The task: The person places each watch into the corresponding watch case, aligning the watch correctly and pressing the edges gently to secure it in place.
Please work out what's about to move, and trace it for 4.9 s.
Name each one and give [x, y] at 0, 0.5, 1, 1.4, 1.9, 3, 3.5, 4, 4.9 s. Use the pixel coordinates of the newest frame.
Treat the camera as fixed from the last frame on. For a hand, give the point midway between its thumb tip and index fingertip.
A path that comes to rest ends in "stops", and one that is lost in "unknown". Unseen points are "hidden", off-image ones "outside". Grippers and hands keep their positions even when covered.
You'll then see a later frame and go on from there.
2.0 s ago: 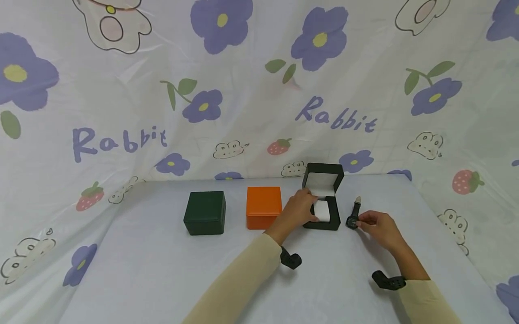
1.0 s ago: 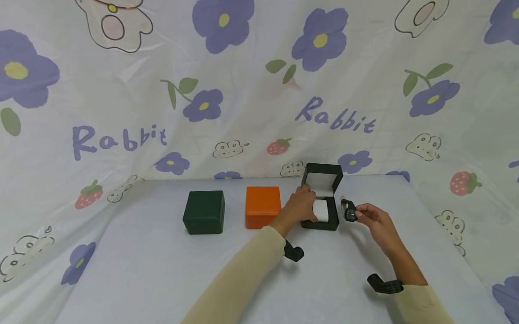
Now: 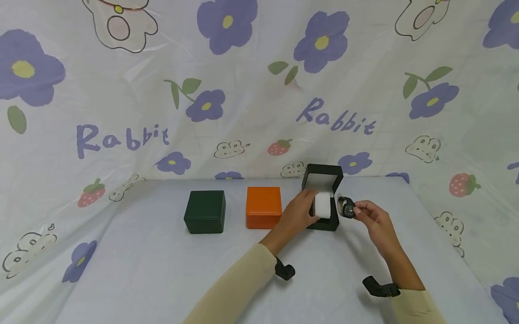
black wristwatch: [347, 209] [342, 205] [333, 202] [317, 203] [305, 206] [295, 207] [291, 205] [289, 203] [286, 202]
white watch cushion: [323, 205] [319, 208] [306, 210] [299, 213] [291, 213] [286, 212] [282, 209] [280, 207] [278, 206]
left hand: [317, 201] [315, 203] [302, 204] [296, 205] [288, 207] [284, 207] [280, 204] [278, 204] [276, 200]
right hand: [347, 204] [345, 200] [334, 196] [319, 195] [306, 197] [297, 198] [295, 198] [293, 199] [290, 199]

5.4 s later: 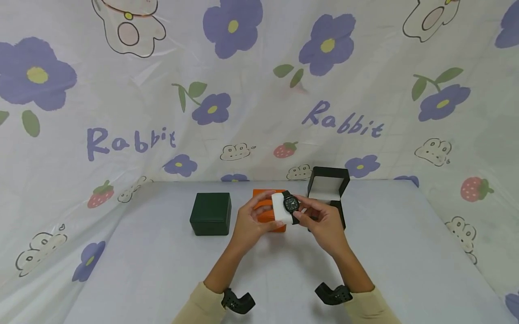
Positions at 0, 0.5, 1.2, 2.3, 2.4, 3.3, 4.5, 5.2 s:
right hand: [295, 201] [294, 201] [292, 201] [292, 210] [292, 210] [292, 211] [288, 209] [289, 206]

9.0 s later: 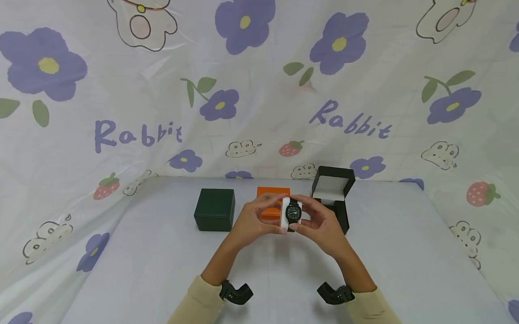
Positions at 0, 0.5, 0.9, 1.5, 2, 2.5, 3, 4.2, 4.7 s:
right hand: [292, 208] [293, 209] [293, 210] [295, 208] [295, 211] [295, 211] [295, 210] [300, 206] [305, 204]

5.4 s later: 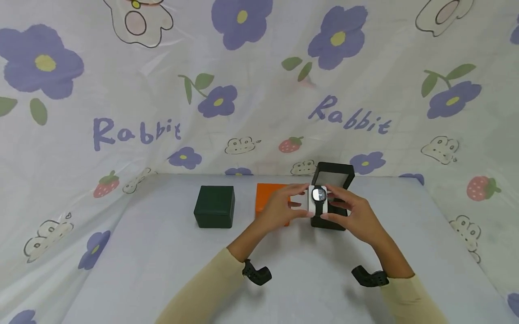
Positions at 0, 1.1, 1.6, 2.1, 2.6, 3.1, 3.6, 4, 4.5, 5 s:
black wristwatch: [319, 195] [333, 198] [333, 201] [331, 199] [330, 203] [330, 203] [330, 204] [329, 210] stops
white watch cushion: [318, 201] [331, 201] [332, 204] [331, 204] [330, 206] [330, 208] [330, 209] [328, 214] stops
left hand: [311, 196] [324, 196] [325, 199] [324, 198] [323, 201] [323, 202] [323, 202] [321, 202] [317, 203] [317, 204]
right hand: [321, 197] [334, 198] [334, 200] [333, 200] [332, 203] [331, 204] [332, 204] [340, 190] [354, 161] [340, 162]

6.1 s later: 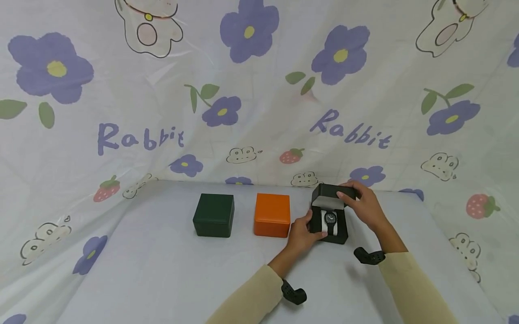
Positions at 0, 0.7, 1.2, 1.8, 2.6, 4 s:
right hand: [335, 187] [334, 201] [334, 204] [334, 207] [333, 214] [333, 219]

